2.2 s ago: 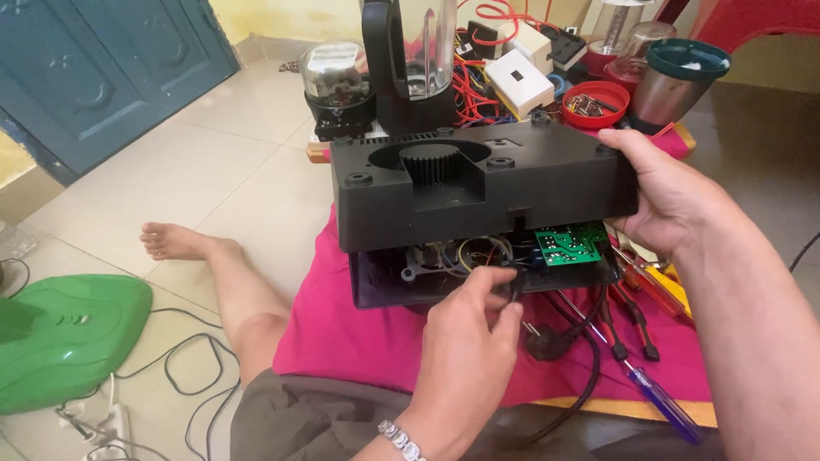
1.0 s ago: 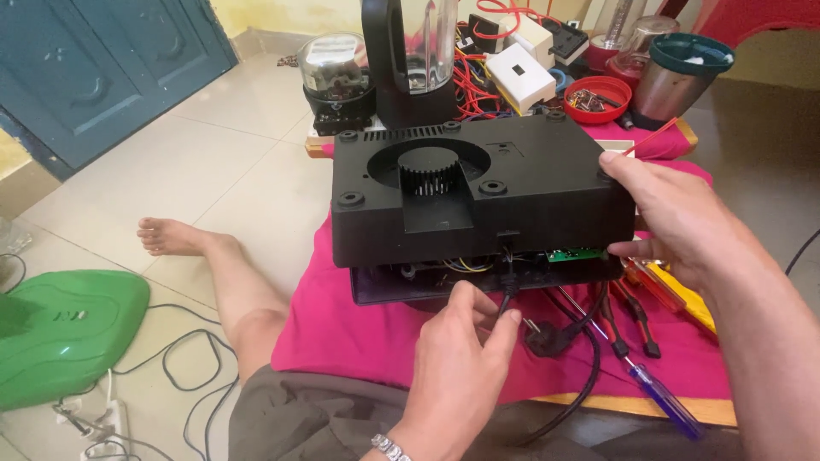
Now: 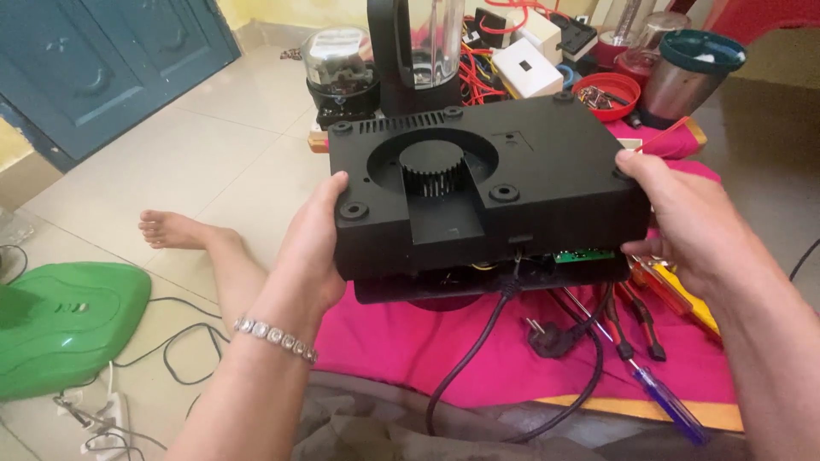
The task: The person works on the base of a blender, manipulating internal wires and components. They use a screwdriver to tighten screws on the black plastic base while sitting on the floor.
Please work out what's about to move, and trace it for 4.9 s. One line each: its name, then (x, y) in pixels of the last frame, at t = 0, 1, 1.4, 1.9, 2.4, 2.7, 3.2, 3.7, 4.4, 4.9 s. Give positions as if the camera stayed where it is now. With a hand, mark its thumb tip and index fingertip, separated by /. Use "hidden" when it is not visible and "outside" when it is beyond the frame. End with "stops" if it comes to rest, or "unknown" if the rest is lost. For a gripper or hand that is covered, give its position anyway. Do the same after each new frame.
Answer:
black plastic blender base: (484, 186) (488, 199) (490, 202) (488, 202) (493, 198) (496, 194) (494, 197) (492, 200) stops
black power cord with plug: (512, 438) (512, 438) (551, 426) (554, 425) (553, 427) (554, 425) (546, 426) (520, 432) (517, 432) (509, 436)
left hand: (334, 179)/(363, 190) (337, 214)/(312, 181) (501, 332)/(508, 345) (515, 316)/(535, 339) (513, 320)/(523, 346) (513, 308)/(527, 344) (519, 298)/(536, 325) (509, 297)/(524, 318) (517, 308)/(533, 301) (524, 335)/(502, 305)
right hand: (630, 157)/(610, 182) (630, 208)/(615, 208) (631, 207)/(614, 208) (629, 205)/(613, 206) (638, 196)/(618, 199) (640, 185)/(623, 196) (636, 187)/(622, 201) (632, 206)/(613, 207) (626, 205)/(622, 194) (627, 209)/(620, 200)

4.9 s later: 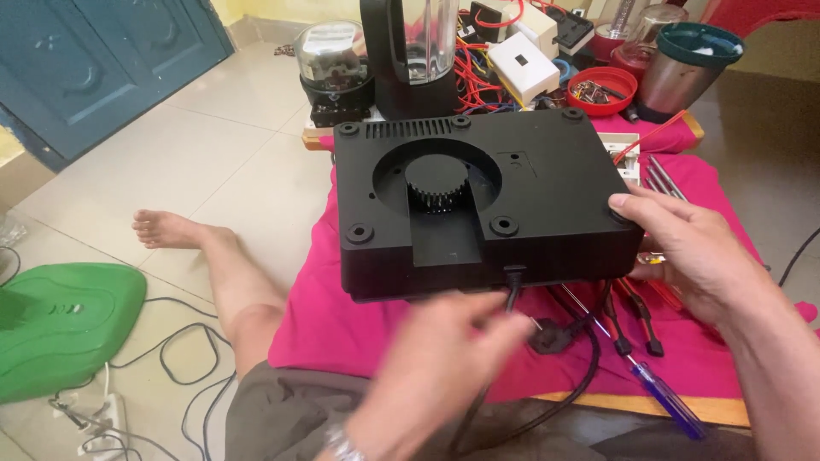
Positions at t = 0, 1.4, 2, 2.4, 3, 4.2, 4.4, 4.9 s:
black plastic blender base: (487, 200) (488, 197) (484, 200) (487, 203) (487, 201) (447, 205) stops
left hand: (520, 331)/(498, 301) (347, 191)/(348, 185) (345, 180)/(360, 178) (350, 158)/(367, 175) (345, 160)/(366, 176) (309, 171)/(298, 200) (311, 179)/(295, 207) (312, 175)/(300, 201)
right hand: (621, 204)/(614, 195) (629, 199)/(620, 185) (620, 189)/(590, 196) (616, 157)/(575, 180) (601, 163)/(578, 187) (552, 154)/(544, 176) (598, 140)/(536, 181) (607, 236)/(602, 233)

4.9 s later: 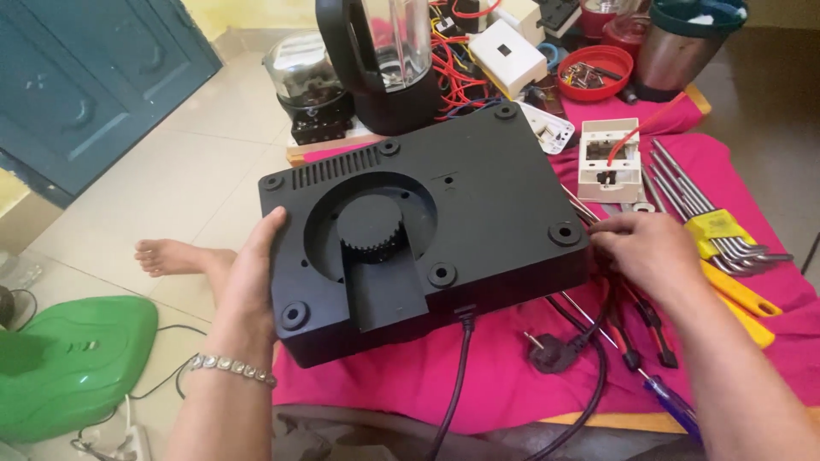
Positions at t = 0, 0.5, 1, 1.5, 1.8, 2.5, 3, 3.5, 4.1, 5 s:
black plastic blender base: (423, 230) (430, 232) (427, 235) (465, 241) (470, 245) (466, 247) (467, 248) (467, 244) (463, 242) (446, 252)
left hand: (277, 217)/(275, 238) (277, 217)/(272, 249) (273, 221)/(289, 232) (291, 220)/(325, 224) (302, 216)/(330, 222) (307, 197)/(332, 207) (308, 197)/(331, 206) (308, 195)/(330, 204) (307, 195)/(328, 204) (312, 193)/(305, 213)
right hand: (602, 242)/(597, 237) (599, 248)/(586, 232) (568, 177)/(552, 189) (608, 178)/(589, 195) (618, 191)/(609, 197) (568, 120)/(567, 114) (556, 129)/(557, 120) (587, 133)/(558, 128) (631, 241)/(619, 233) (624, 246)/(625, 241)

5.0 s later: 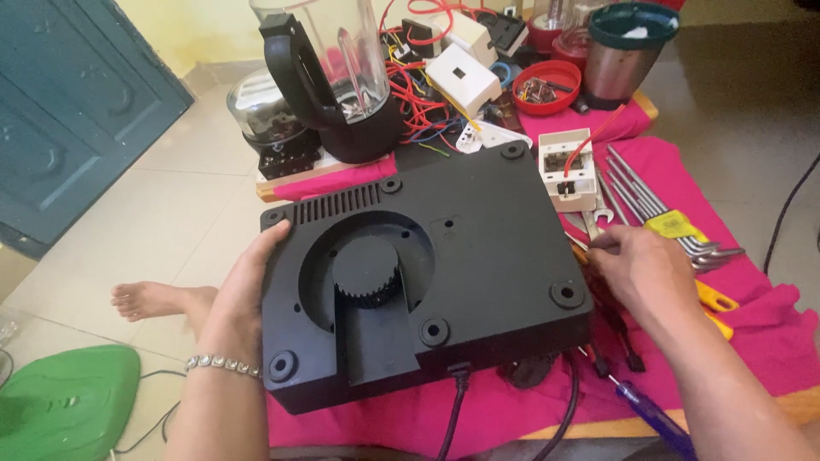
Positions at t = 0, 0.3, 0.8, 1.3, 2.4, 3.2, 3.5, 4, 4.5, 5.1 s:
black plastic blender base: (423, 274) (424, 272) (433, 270) (431, 266) stops
red-handled screwdriver: hidden (595, 253) (604, 247) (615, 153) (661, 4) (577, 28) (554, 29) (526, 40) (554, 36) (549, 34)
left hand: (282, 229)/(278, 246) (281, 220)/(292, 227) (400, 182)/(379, 133) (517, 156)/(508, 146) (525, 162)/(515, 139) (522, 162)/(514, 138) (523, 157)/(516, 141) (514, 141)/(515, 142) stops
right hand: (594, 253)/(595, 248) (589, 277)/(604, 259) (601, 267)/(577, 236) (603, 168)/(597, 174) (596, 67)/(584, 81) (531, 93)/(533, 100) (518, 99)/(537, 106) (528, 112)/(524, 97) (526, 114)/(529, 112) (527, 120)/(524, 98)

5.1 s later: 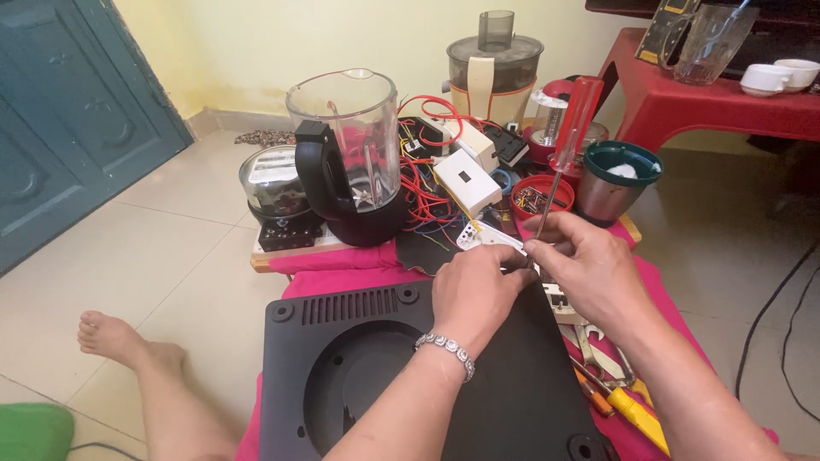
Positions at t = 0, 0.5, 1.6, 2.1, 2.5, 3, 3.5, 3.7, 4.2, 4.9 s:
left hand: (524, 278)/(522, 271) (525, 275)/(522, 269) (524, 276)/(523, 271) (528, 275)/(521, 274) (547, 292)/(519, 264) (527, 277)/(523, 267) (524, 273)/(524, 265) (524, 275)/(522, 267) (529, 269)/(526, 264) (533, 266)/(526, 264)
right hand: (533, 250)/(530, 228) (530, 253)/(526, 238) (532, 261)/(525, 240) (526, 259)/(530, 249) (527, 253)/(530, 247) (530, 253)/(530, 232) (554, 174)/(537, 171) (542, 177)/(547, 170) (528, 180)/(541, 169) (533, 185)/(548, 173)

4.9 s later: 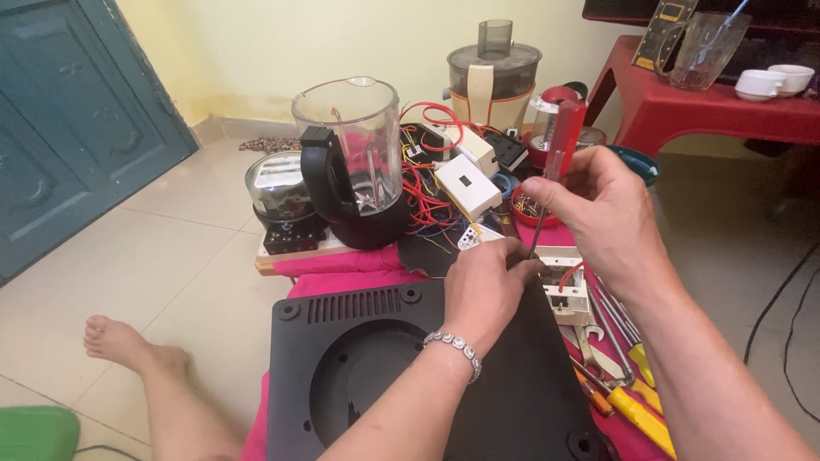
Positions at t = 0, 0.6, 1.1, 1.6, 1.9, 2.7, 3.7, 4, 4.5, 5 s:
red-handled screwdriver: (551, 186) (545, 186) (566, 185) (557, 188) (569, 185) (564, 185) (556, 182) (542, 182) (566, 188) (566, 183)
left hand: (534, 268)/(527, 266) (528, 265)/(534, 264) (537, 282)/(523, 274) (547, 286)/(494, 298) (552, 286)/(490, 279) (543, 309)/(501, 292) (536, 308)/(498, 300) (538, 308)/(496, 295) (539, 305)/(508, 287) (540, 288)/(524, 270)
right hand: (534, 188)/(548, 177) (539, 182)/(529, 158) (546, 190)/(553, 175) (538, 192)/(547, 193) (556, 181)/(561, 172) (550, 191)/(551, 179) (546, 181)/(547, 149) (536, 181)/(532, 158) (542, 196)/(529, 159) (537, 183)/(545, 187)

